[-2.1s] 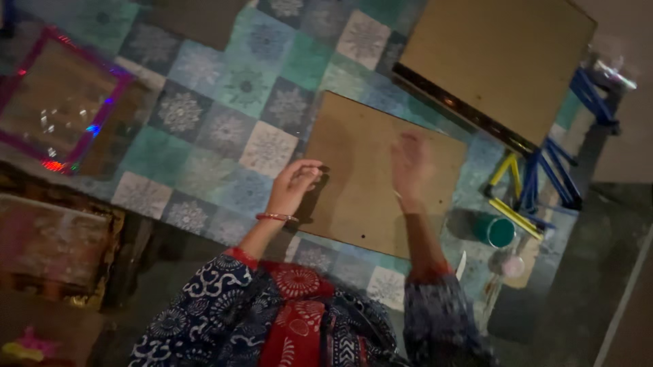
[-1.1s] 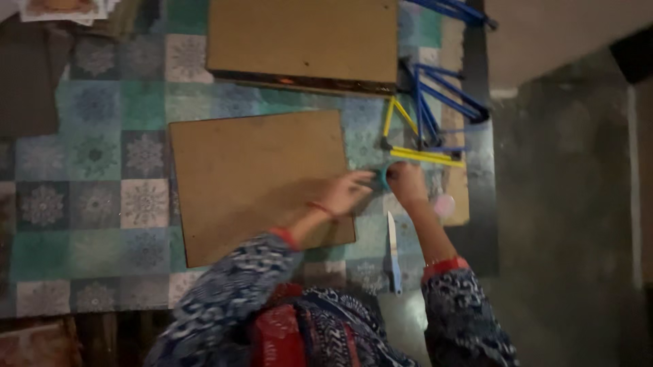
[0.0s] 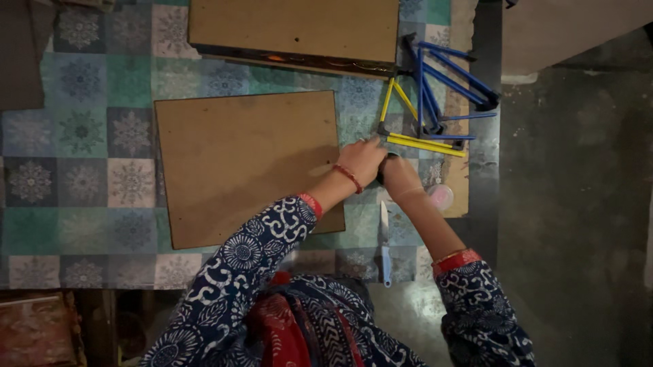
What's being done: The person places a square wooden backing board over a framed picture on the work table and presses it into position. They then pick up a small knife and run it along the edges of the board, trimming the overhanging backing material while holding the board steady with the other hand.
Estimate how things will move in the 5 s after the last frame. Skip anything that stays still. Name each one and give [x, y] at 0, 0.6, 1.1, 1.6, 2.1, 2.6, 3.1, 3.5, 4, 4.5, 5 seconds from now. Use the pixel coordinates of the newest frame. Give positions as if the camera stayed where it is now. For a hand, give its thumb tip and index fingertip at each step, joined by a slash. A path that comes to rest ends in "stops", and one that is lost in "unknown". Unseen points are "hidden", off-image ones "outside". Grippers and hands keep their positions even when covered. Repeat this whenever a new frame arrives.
left hand: [377, 160]/[379, 157] [393, 155]/[393, 148] [366, 168]/[371, 164] [187, 177]/[195, 173] [125, 128]/[128, 126] [136, 133]/[134, 130] [132, 131]/[133, 129] [135, 130]/[139, 129] [135, 130]/[138, 128] [136, 133]/[134, 129] [131, 133]/[130, 129]
right hand: [383, 170]/[381, 169] [395, 167]/[393, 158] [369, 182]/[370, 175] [215, 190]/[214, 183] [176, 220]/[175, 214] [141, 223]/[146, 216] [136, 217]/[132, 211] [130, 218]/[128, 219] [134, 227]/[131, 224] [136, 231]/[133, 229] [133, 224]/[131, 219]

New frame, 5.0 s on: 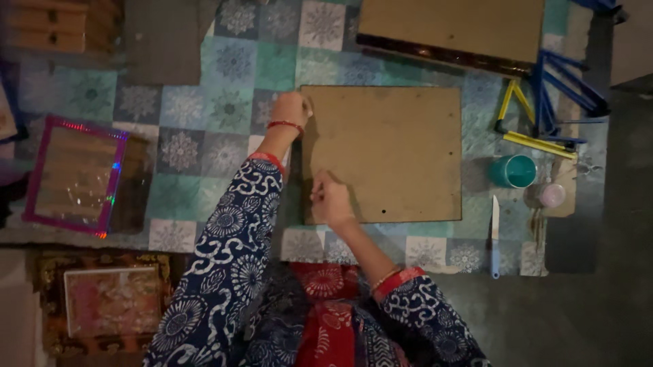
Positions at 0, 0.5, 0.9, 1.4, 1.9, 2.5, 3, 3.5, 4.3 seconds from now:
left hand: [315, 108]/[314, 104] [312, 107]/[311, 105] [309, 109]/[311, 107] [316, 107]/[310, 102] [316, 107]/[311, 105] [314, 109]/[310, 106] [316, 109]/[312, 104] [314, 108]/[311, 105] [335, 115]/[337, 107]
right hand: [314, 191]/[316, 185] [310, 192]/[309, 188] [311, 199]/[312, 193] [319, 204]/[321, 198] [317, 195]/[313, 190] [314, 190]/[313, 189] [313, 190]/[314, 187] [386, 205]/[384, 201] [517, 160]/[520, 161]

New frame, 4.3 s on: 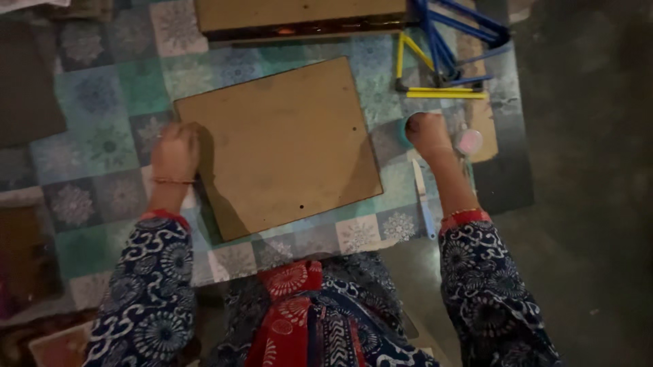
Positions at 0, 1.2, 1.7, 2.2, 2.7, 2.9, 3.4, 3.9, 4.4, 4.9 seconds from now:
left hand: [196, 131]/[196, 123] [269, 208]/[264, 201] [339, 206]/[345, 198] [320, 208]/[328, 203] [301, 297]/[306, 293] [291, 272]/[293, 269] [260, 235]/[263, 231] [259, 247]/[259, 244] [271, 246]/[271, 241] [396, 138]/[397, 126]
right hand: [406, 124]/[410, 123] [408, 129]/[410, 124] [338, 213]/[339, 206] [342, 203]/[346, 195] [332, 198]/[331, 193] [330, 200]/[332, 197] [331, 201]/[330, 196] [333, 200]/[338, 192] [349, 193]/[351, 186] [402, 133]/[399, 129]

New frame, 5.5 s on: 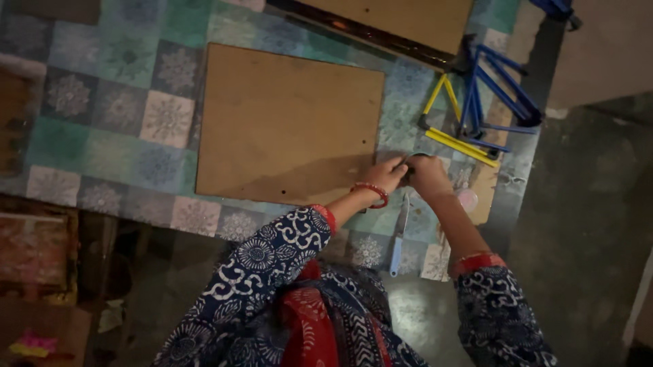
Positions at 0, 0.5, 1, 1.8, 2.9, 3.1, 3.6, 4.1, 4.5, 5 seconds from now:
small knife with light blue handle: [400, 234] [400, 234] [400, 234] [400, 234] [400, 234] [401, 229] [404, 201] [416, 193] [383, 215] [390, 212]
left hand: [414, 160]/[412, 149] [401, 178]/[401, 172] [263, 205]/[266, 201] [177, 191]/[185, 188] [207, 191]/[210, 185] [210, 190]/[211, 184] [226, 169]/[228, 163] [320, 129]/[324, 124] [347, 178]/[350, 175] [354, 181]/[351, 178]
right hand: [400, 174]/[402, 164] [415, 164]/[415, 163] [260, 205]/[269, 199] [215, 184]/[213, 184] [292, 202]/[301, 191] [368, 243]/[389, 241] [388, 231]/[396, 217] [385, 167]/[390, 165] [369, 206]/[375, 201] [380, 213]/[384, 208]

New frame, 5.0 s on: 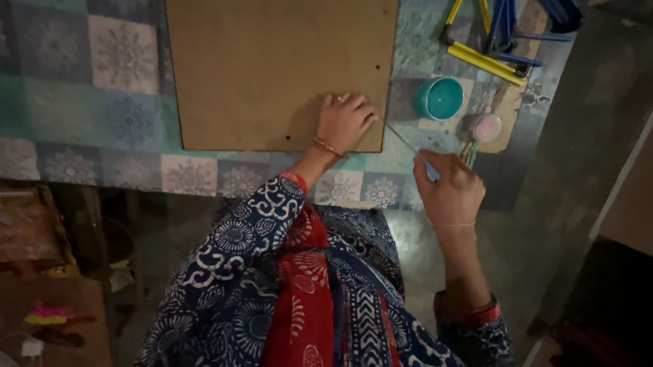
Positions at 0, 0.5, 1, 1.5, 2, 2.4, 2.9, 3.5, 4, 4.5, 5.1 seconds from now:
small knife with light blue handle: [412, 150] [418, 151] [434, 160] [419, 122] [434, 119] [428, 119] [421, 146] [422, 146] [423, 141] [419, 145] [417, 144]
left hand: [375, 118]/[371, 115] [377, 123]/[376, 119] [373, 122]/[377, 113] [377, 126]/[379, 120] [375, 118]/[380, 123] [378, 122]/[379, 124] [377, 127]/[377, 126] [373, 137]/[376, 131] [371, 135]/[375, 129] stops
right hand: [419, 157]/[424, 150] [423, 163]/[427, 154] [430, 162]/[435, 154] [418, 142]/[414, 136] [434, 141]/[429, 135] [430, 146]/[426, 140] [438, 167]/[442, 158] [438, 167]/[440, 157] [439, 164]/[438, 153] [430, 165]/[430, 153] [425, 167]/[423, 157]

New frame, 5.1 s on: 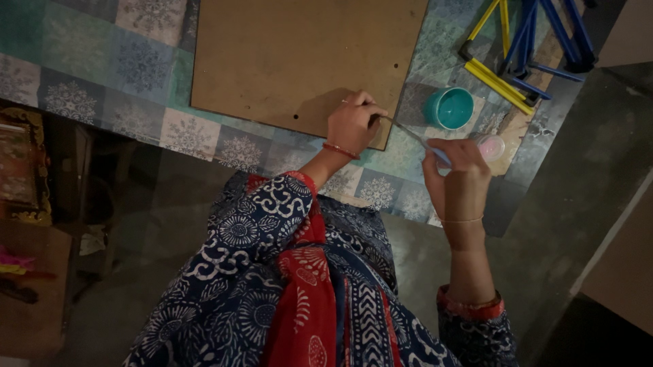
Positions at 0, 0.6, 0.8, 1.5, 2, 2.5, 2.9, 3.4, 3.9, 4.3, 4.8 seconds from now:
small knife with light blue handle: [422, 142] [420, 141] [423, 130] [437, 138] [437, 143] [444, 145] [448, 145] [435, 141] [434, 143] [434, 141] [438, 131]
left hand: [378, 120]/[384, 115] [379, 121]/[384, 115] [384, 116]/[392, 105] [380, 122]/[380, 117] stops
right hand: [430, 152]/[430, 141] [428, 151]/[427, 139] [433, 143]/[426, 140] [452, 144]/[450, 142] [450, 151]/[449, 144] [459, 155]/[459, 147] [462, 158]/[464, 151] [453, 155]/[451, 149] [446, 153]/[445, 146] [445, 152]/[444, 145] [444, 146]/[435, 132]

